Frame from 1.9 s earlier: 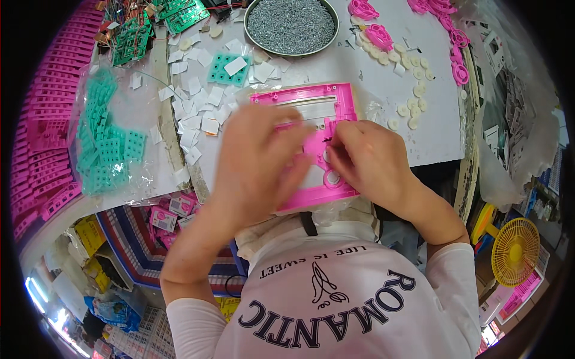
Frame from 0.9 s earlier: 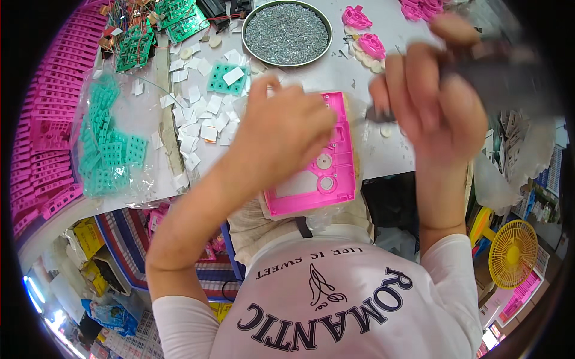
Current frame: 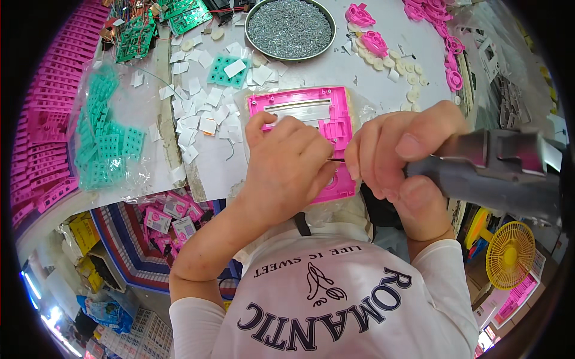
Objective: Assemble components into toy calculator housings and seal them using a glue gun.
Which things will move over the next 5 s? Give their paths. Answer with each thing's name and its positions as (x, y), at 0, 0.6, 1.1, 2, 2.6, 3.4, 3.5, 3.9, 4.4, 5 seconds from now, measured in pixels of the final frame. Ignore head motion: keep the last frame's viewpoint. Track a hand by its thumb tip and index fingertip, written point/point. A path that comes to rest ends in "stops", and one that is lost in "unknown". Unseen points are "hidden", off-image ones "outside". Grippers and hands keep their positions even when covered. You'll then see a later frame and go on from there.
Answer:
grey electric screwdriver: (476, 178) (432, 157) (476, 95) (443, 20) outside stops
teal rubber keypad: hidden hidden hidden (264, 151) (291, 171) (289, 147) (289, 145) (291, 148) (291, 146) (285, 145)
teal rubber keypad: hidden hidden hidden (134, 191) (113, 103) stops
brown and green circuit board with wires: (135, 39) (135, 39) (135, 39) (135, 39) (135, 39) (135, 39) (135, 39) (135, 39) (120, 25) (204, 106)
left hand: (328, 167)/(322, 158) (322, 177)/(324, 155) (102, 113)/(100, 112) (119, 183)/(122, 162) (284, 198)/(269, 157) (236, 189)/(228, 179) (221, 178)/(214, 169) (157, 77)/(142, 75) (118, 37)/(110, 35) (199, 157)/(191, 141)
right hand: (411, 193)/(408, 130) (355, 186)/(355, 135) (470, 106)/(451, 40) (279, 162)/(260, 142) (308, 175)/(294, 167) (286, 147)/(279, 130) (284, 141)/(280, 124) (289, 153)/(279, 121) (297, 209)/(276, 150) (231, 102)/(227, 99)

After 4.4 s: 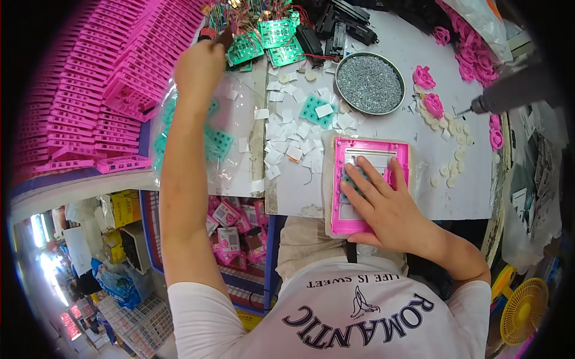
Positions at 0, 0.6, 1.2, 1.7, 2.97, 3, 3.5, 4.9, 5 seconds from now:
brown and green circuit board with wires: (225, 39) (312, 139) (300, 158) (295, 167) (372, 261) (371, 260) (368, 181) (414, 256) (419, 270)
left hand: (220, 48)/(211, 43) (288, 176)/(282, 161) (297, 168)/(307, 149) (298, 180)/(301, 143) (356, 270)/(363, 255) (356, 268)/(365, 252) (349, 254)/(354, 209) (348, 245)/(366, 190) (347, 247)/(366, 190)
right hand: (352, 237)/(347, 185) (336, 143)/(330, 139) (351, 159)/(349, 165) (336, 165)/(324, 169) (404, 271)/(406, 229) (396, 265)/(392, 231) (383, 177)/(369, 158) (428, 253)/(415, 239) (431, 263)/(417, 249)

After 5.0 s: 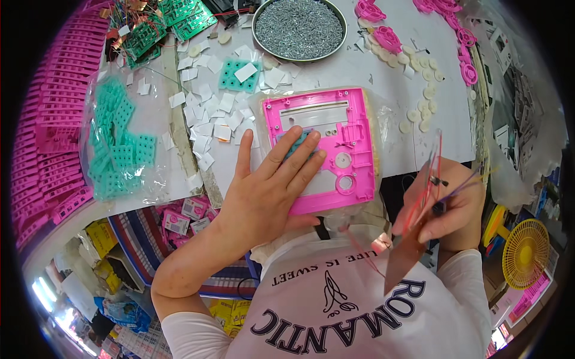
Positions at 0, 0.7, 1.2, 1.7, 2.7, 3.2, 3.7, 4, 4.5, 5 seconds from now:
brown and green circuit board with wires: (404, 254) (335, 204) (333, 159) (313, 149) (304, 143) (303, 147) (301, 150) (301, 151) (306, 155) (306, 155)
left hand: (313, 225)/(319, 155) (290, 232)/(280, 176) (325, 268)/(337, 207) (301, 255)/(299, 209) (307, 212)/(302, 166) (297, 215)/(300, 165) (271, 81)/(267, 63) (295, 31)/(286, 28) (290, 19)/(275, 21) (322, 148)/(321, 143)
right hand: (419, 237)/(398, 224) (353, 201)/(343, 187) (344, 155)/(330, 133) (323, 140)/(304, 119) (328, 197)/(317, 155) (325, 202)/(319, 159) (323, 212)/(317, 171) (323, 213)/(314, 175) (426, 122)/(433, 71) (442, 61)/outside

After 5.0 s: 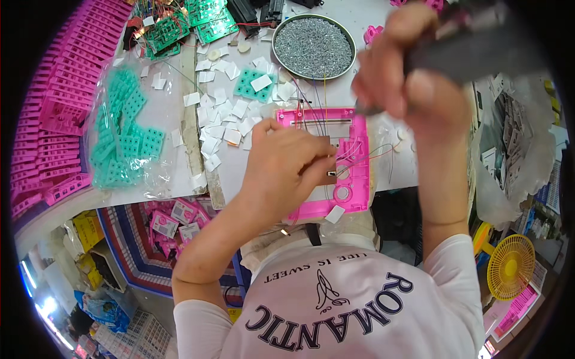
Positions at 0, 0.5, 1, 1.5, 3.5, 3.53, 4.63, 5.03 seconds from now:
grey electric screwdriver: (467, 56) (497, 170) (504, 146) (478, 136) (408, 128) (425, 134) (429, 221) (427, 215)
left hand: (329, 158)/(329, 153) (335, 170)/(330, 163) (308, 40)/(296, 40) (306, 43)/(294, 41) (282, 177)/(281, 172) (284, 177)/(284, 171) (280, 190)/(279, 184) (301, 194)/(299, 183)
right hand: (444, 94)/(399, 24) (424, 201)/(426, 127) (459, 152)/(452, 94) (395, 149)/(388, 104) (287, 163)/(294, 142) (292, 163)/(297, 141) (310, 214)/(321, 200) (325, 232)/(326, 190)

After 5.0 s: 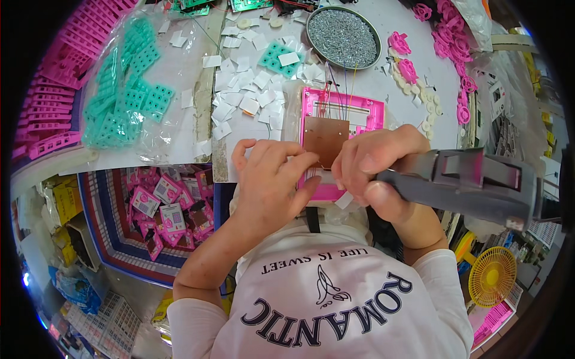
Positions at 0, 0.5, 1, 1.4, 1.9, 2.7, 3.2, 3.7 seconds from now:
grey electric screwdriver: (458, 187) (472, 212) (482, 208) (475, 207) (440, 213) (449, 55) hidden hidden
left hand: (310, 176)/(312, 163) (323, 179)/(321, 177) (326, 178)/(324, 177) (330, 183)/(326, 169) (313, 194)/(297, 168) (328, 204)/(336, 192) (306, 173)/(312, 165) (312, 172)/(313, 165)
right hand: (366, 200)/(369, 159) (397, 222)/(409, 185) (411, 225)/(430, 183) (401, 211)/(415, 177) (335, 187)/(350, 172) (419, 126)/(464, 86) (332, 169)/(337, 161) (334, 170)/(338, 165)

